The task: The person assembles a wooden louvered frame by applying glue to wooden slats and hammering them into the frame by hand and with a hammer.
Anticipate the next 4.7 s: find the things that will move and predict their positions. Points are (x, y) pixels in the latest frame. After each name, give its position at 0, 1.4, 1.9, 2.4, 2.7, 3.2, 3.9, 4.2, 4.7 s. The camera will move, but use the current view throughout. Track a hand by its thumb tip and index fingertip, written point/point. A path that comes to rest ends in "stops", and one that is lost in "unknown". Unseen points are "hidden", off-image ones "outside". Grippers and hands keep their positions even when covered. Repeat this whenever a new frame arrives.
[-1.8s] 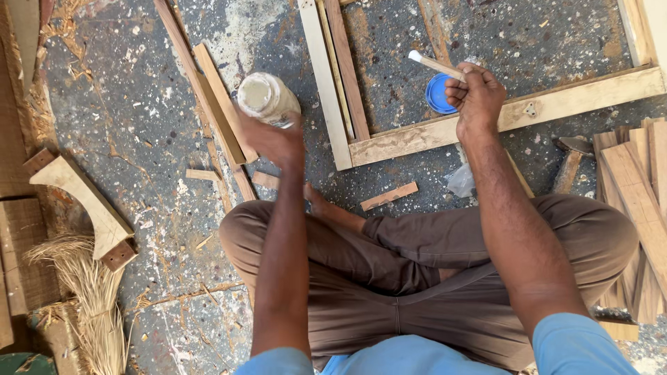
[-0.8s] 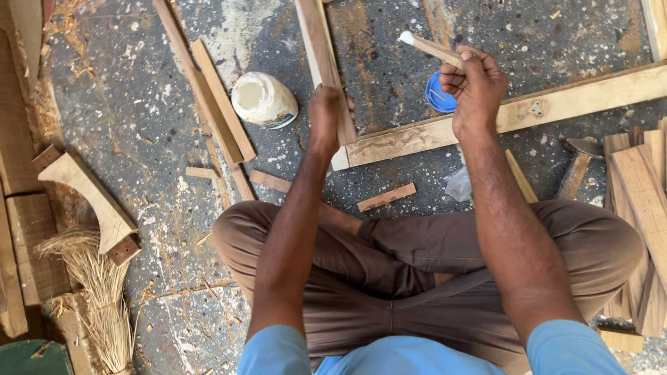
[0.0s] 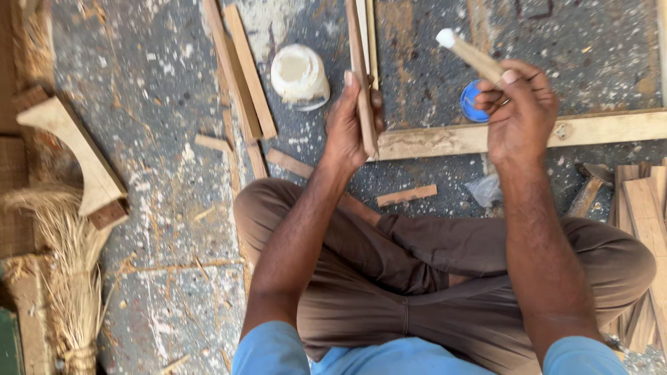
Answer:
wooden glue applicator stick: (476, 59) hidden (445, 73) (382, 123) (387, 121) (391, 118) (378, 137) (381, 141) (536, 45)
brown wooden slat with angled ends: (359, 68) hidden (323, 97) (290, 90) (289, 89) (282, 84) (266, 78) (264, 76) (394, 85)
right hand: (509, 74)/(508, 63) (526, 81)/(510, 89) (476, 85)/(469, 77) (421, 128)/(415, 122) (422, 125)/(417, 119) (425, 124)/(421, 117) (420, 136)/(411, 131) (423, 135)/(414, 129) (562, 82)/(571, 62)

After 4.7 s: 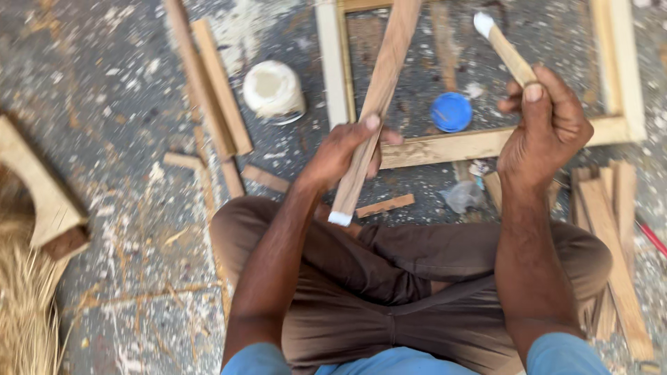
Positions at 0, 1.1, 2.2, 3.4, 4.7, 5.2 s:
wooden glue applicator stick: (508, 54) (548, 58) (552, 51) (558, 58) (596, 106) (611, 111)
brown wooden slat with angled ends: (379, 96) (433, 129) (432, 127) (429, 132) (437, 120) (439, 121)
left hand: (371, 116)/(395, 144) (412, 163)/(418, 194) (408, 161)/(416, 193) (408, 164)/(413, 195) (404, 156)/(398, 139) (400, 159)/(396, 138)
right hand: (533, 89)/(540, 70) (575, 90)/(580, 82) (573, 91)/(580, 82) (575, 94)/(578, 87) (640, 149)/(652, 137) (662, 156)/outside

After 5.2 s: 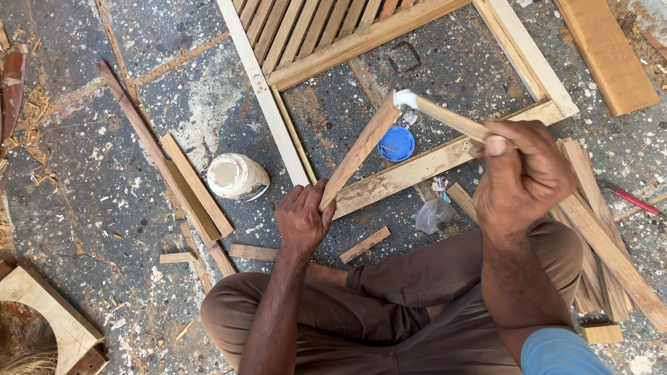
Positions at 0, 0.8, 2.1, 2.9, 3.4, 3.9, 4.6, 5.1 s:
wooden glue applicator stick: (446, 117) (444, 113) (316, 199) (302, 207) (311, 171) (326, 163) (347, 166) (336, 174)
brown wooden slat with angled ends: (355, 155) (354, 157) (188, 189) (159, 202) (179, 202) (230, 195) (243, 198) (249, 201)
left hand: (335, 197)/(324, 181) (335, 198)/(325, 182) (173, 199)/(212, 175) (155, 215)/(191, 183) (159, 211)/(186, 183) (203, 207)/(227, 186) (217, 210)/(240, 189) (221, 210)/(246, 193)
right hand: (498, 139)/(497, 129) (492, 133)/(489, 125) (349, 191)/(344, 180) (332, 205)/(327, 199) (347, 181)/(339, 168) (351, 180)/(352, 169) (363, 190)/(374, 188) (356, 193)/(367, 189)

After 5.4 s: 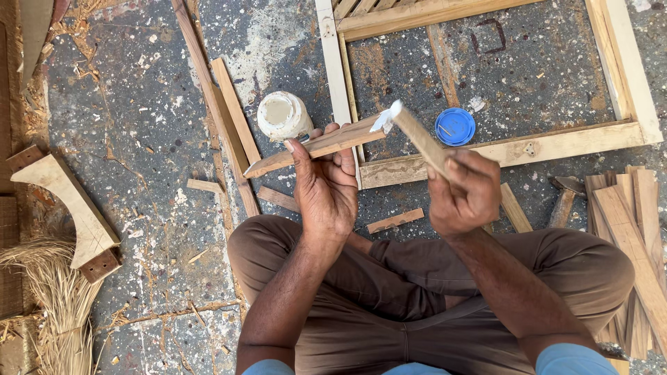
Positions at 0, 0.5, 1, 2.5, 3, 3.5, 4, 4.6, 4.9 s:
wooden glue applicator stick: (422, 141) (431, 138) (421, 143) (408, 155) (419, 139) (408, 152) (396, 164) (399, 164) (394, 169)
left hand: (291, 149)/(318, 138) (291, 149)/(316, 140) (288, 150)/(314, 140) (277, 147)/(304, 133) (283, 150)/(311, 137) stops
right hand: (438, 165)/(452, 164) (448, 166)/(459, 159) (438, 172)/(446, 166) (436, 179)/(441, 164) (439, 170)/(442, 159) (435, 181)/(439, 170) (431, 192)/(432, 183) (427, 190)/(428, 183) (427, 186)/(427, 183)

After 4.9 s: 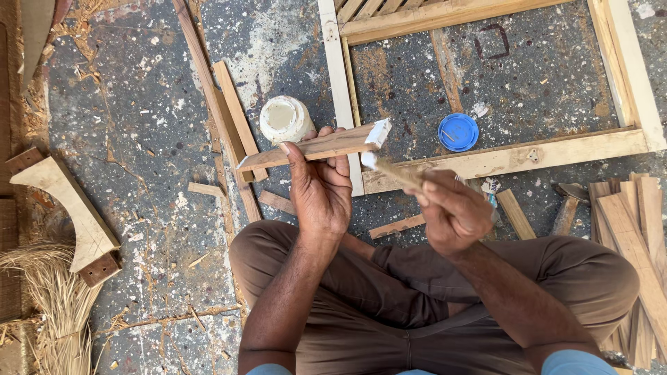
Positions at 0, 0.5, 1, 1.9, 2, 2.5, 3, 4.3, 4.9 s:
wooden glue applicator stick: (396, 172) (427, 102) (304, 114) (280, 110) stops
brown wooden slat with angled ends: (315, 149) (279, 143) (187, 107) (353, 95) (360, 99) (366, 90) (365, 89) (372, 94) (378, 102)
left hand: (286, 151)/(313, 138) (259, 145)/(290, 130) (222, 103)/(224, 113) (367, 108)/(367, 123) (374, 112)/(373, 124) (375, 116)/(369, 112) (372, 116)/(364, 113) (376, 119)/(367, 111) (390, 120)/(372, 118)
right hand: (428, 188)/(428, 185) (443, 130)/(446, 114) (330, 112)/(329, 108) (387, 143)/(384, 137) (385, 147)/(385, 136) (385, 135)/(384, 124) (383, 134)/(384, 124) (383, 131)/(385, 121) (408, 129)/(410, 115)

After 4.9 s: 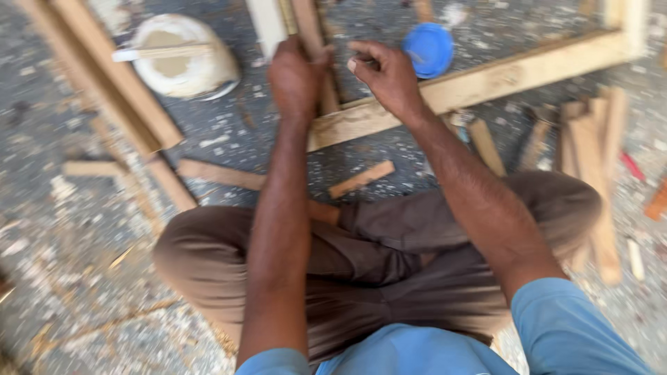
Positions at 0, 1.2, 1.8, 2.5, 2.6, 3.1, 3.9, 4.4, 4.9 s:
brown wooden slat with angled ends: (313, 36) (309, 72) stops
hammer: (536, 141) (543, 130) (601, 122) (422, 138) (423, 138) (420, 142) (364, 128) (352, 139) (353, 132)
short reddish wooden block: (362, 179) (369, 179) (292, 126) (297, 109) (295, 108) (294, 107) (307, 108) stops
left hand: (330, 54)/(306, 51) (366, 173)/(354, 155) (323, 133)/(302, 124) (305, 113)/(292, 103) (305, 114)/(292, 102) (305, 115)/(295, 103) (311, 116)/(305, 107) stops
right hand: (353, 66)/(355, 45) (536, 129)/(538, 130) (589, 74)/(596, 57) (412, 110)/(408, 82) (412, 110)/(409, 82) (406, 113)/(403, 85) (367, 130)/(362, 95) (357, 140)/(350, 111) (358, 136)/(351, 108)

